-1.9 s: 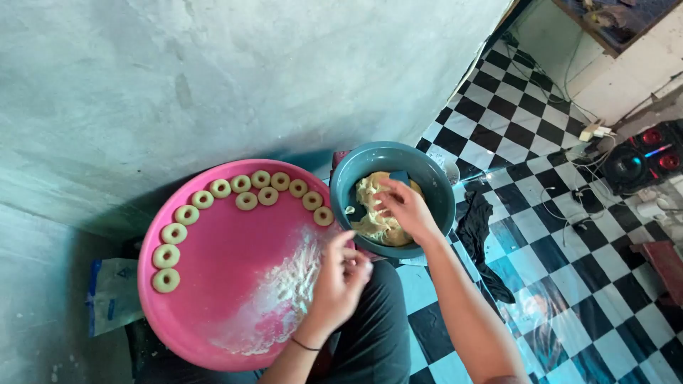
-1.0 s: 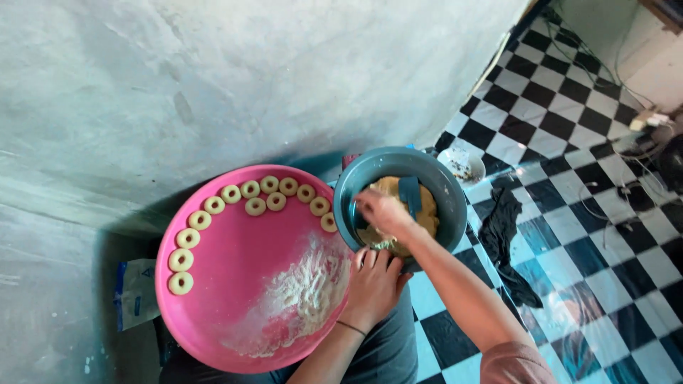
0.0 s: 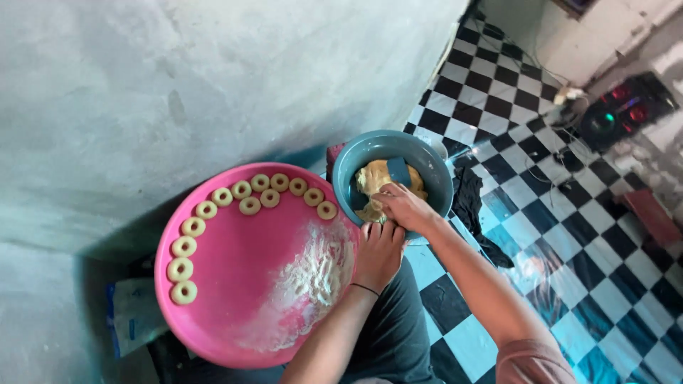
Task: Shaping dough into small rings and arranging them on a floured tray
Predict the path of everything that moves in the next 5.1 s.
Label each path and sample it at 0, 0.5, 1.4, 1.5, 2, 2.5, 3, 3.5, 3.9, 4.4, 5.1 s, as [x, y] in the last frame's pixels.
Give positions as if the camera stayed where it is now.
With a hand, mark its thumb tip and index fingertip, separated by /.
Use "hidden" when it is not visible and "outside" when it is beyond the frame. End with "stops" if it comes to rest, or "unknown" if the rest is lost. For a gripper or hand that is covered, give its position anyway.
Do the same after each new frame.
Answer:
blue spatula: [400, 176] [400, 176] [400, 176] [400, 176] [402, 173] [385, 176] [370, 189] [373, 188] [373, 186] [371, 188] [376, 177]
left hand: [409, 236]/[398, 235] [413, 231]/[400, 230] [410, 233]/[393, 234] [411, 235]/[395, 234] [411, 233]/[396, 235] [411, 235]/[397, 235] [410, 236]/[398, 233] [412, 236]/[400, 227] [408, 233]/[407, 207] [408, 240]/[407, 214] [419, 237]/[412, 229]
right hand: [382, 207]/[374, 197] [375, 204]/[374, 199] [384, 202]/[379, 191] [398, 198]/[384, 184] [410, 199]/[410, 185] [407, 198]/[397, 184] [393, 211]/[376, 194] [408, 213]/[393, 190] [407, 211]/[396, 198] [403, 212]/[384, 198] [413, 212]/[404, 200]

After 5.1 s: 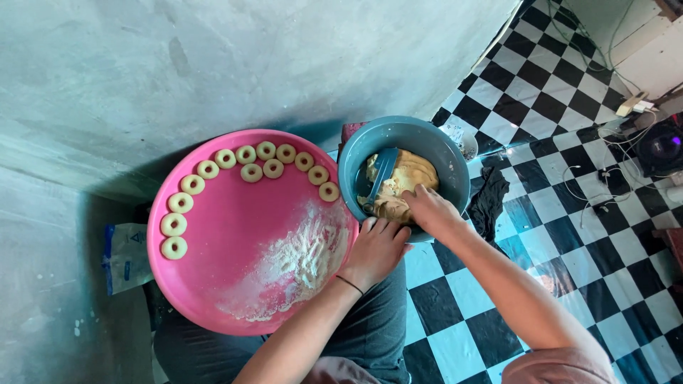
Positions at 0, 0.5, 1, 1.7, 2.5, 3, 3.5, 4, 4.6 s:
small piece of dough: hidden hidden hidden [435, 180] [427, 186] [423, 189] hidden hidden [235, 279]
left hand: [410, 242]/[405, 233] [413, 237]/[402, 236] [416, 240]/[402, 239] [409, 238]/[400, 238] [411, 238]/[398, 235] [410, 242]/[397, 237] [319, 199]/[346, 195] [213, 261]/[258, 223] [219, 263]/[226, 259]
right hand: [414, 213]/[407, 199] [397, 211]/[396, 190] [413, 211]/[404, 199] [422, 183]/[417, 180] [394, 193]/[396, 195] [411, 194]/[413, 186] [398, 195]/[375, 207] [215, 301]/[201, 254] [248, 251]/[238, 238]

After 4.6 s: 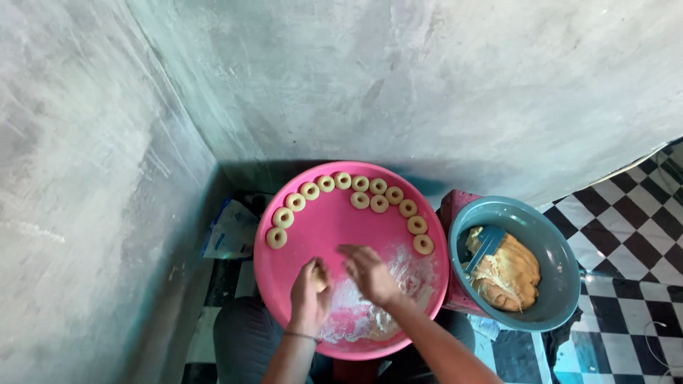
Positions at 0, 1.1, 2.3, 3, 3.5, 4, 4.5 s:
small piece of dough: [319, 281] hidden hidden [358, 281] [350, 276] [342, 271] [360, 276]
left hand: [312, 261]/[320, 260] [347, 250]/[370, 235] [314, 247]/[348, 223] [351, 257]/[368, 246] [308, 247]/[334, 230] [314, 236]/[331, 246] [343, 258]/[366, 274]
right hand: [341, 261]/[337, 247] [350, 241]/[369, 205] [318, 278]/[329, 232] [342, 244]/[344, 212] [315, 245]/[335, 205] [369, 230]/[362, 203] [372, 247]/[372, 219]

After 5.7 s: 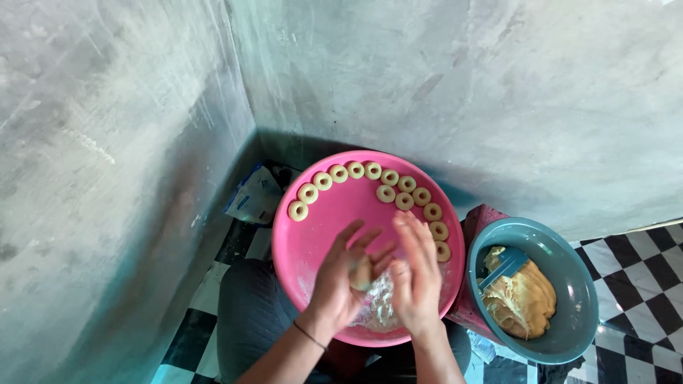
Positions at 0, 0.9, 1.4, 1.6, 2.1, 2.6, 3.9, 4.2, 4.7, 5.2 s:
small piece of dough: [361, 273] [356, 267] [358, 265] [359, 264] [376, 288] hidden [363, 274] [385, 263] [370, 269] [373, 274]
left hand: [361, 245]/[365, 221] [344, 246]/[371, 243] [362, 237]/[377, 242] [351, 243]/[371, 221] [366, 248]/[399, 231] [373, 283]/[380, 237] [345, 240]/[380, 231] [360, 257]/[381, 248] [383, 278]/[380, 261] [377, 285]/[377, 264]
right hand: [396, 257]/[395, 223] [358, 273]/[364, 231] [376, 279]/[389, 235] [375, 283]/[388, 248] [368, 287]/[381, 239] [343, 298]/[361, 250] [355, 297]/[368, 256] [381, 284]/[397, 242] [373, 302]/[377, 253] [381, 294]/[384, 266]

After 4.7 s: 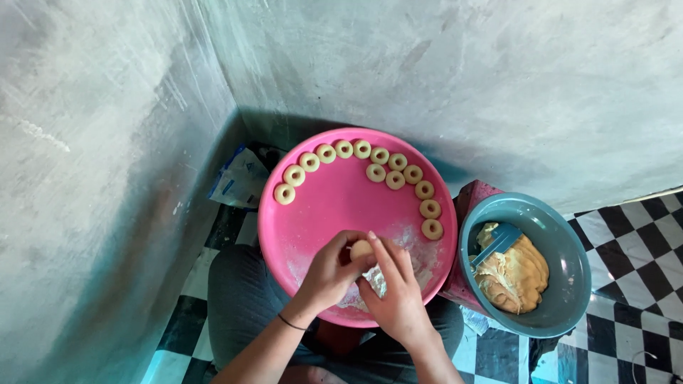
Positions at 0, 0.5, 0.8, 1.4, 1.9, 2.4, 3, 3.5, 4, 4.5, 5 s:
small piece of dough: [362, 252] [365, 257] [369, 260] [377, 259] [389, 254] [373, 266] [363, 268] [363, 288] [364, 309] [339, 345] hidden
left hand: [375, 261]/[372, 243] [369, 267]/[369, 246] [365, 274]/[370, 252] [371, 263]/[371, 246] [356, 264]/[361, 244] [370, 275]/[378, 258] [368, 270]/[369, 253] [366, 302]/[365, 268] [349, 326]/[358, 298] [333, 330]/[349, 321] [319, 335]/[354, 320]
right hand: [365, 285]/[368, 235] [373, 277]/[376, 248] [378, 274]/[379, 256] [379, 272]/[379, 253] [413, 266]/[417, 250] [362, 288]/[381, 251] [365, 286]/[368, 259] [368, 304]/[370, 282] [378, 323]/[374, 299] [341, 374]/[337, 352] outside/[318, 341]

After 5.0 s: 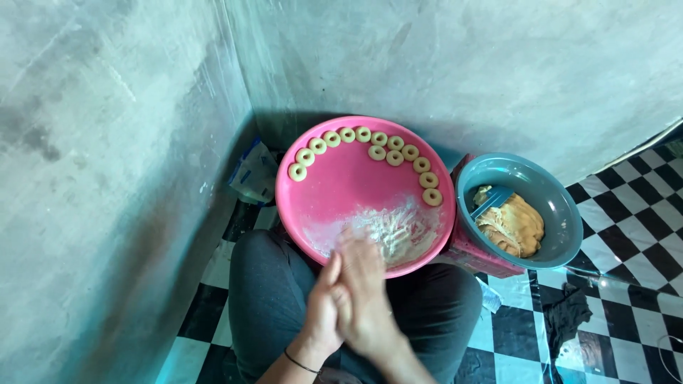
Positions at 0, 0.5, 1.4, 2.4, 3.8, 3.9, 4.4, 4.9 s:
small piece of dough: hidden hidden [320, 205] hidden [366, 186] hidden hidden hidden
left hand: [333, 258]/[362, 247] [298, 224]/[333, 188] [303, 184]/[324, 184] [324, 182]/[348, 181] [341, 186]/[343, 172] stops
right hand: [331, 283]/[333, 241] [283, 250]/[293, 192] [354, 155]/[351, 139] [352, 227]/[350, 222] [371, 181]/[371, 165] [353, 195]/[350, 176] [358, 205]/[353, 186] [356, 208]/[350, 192]

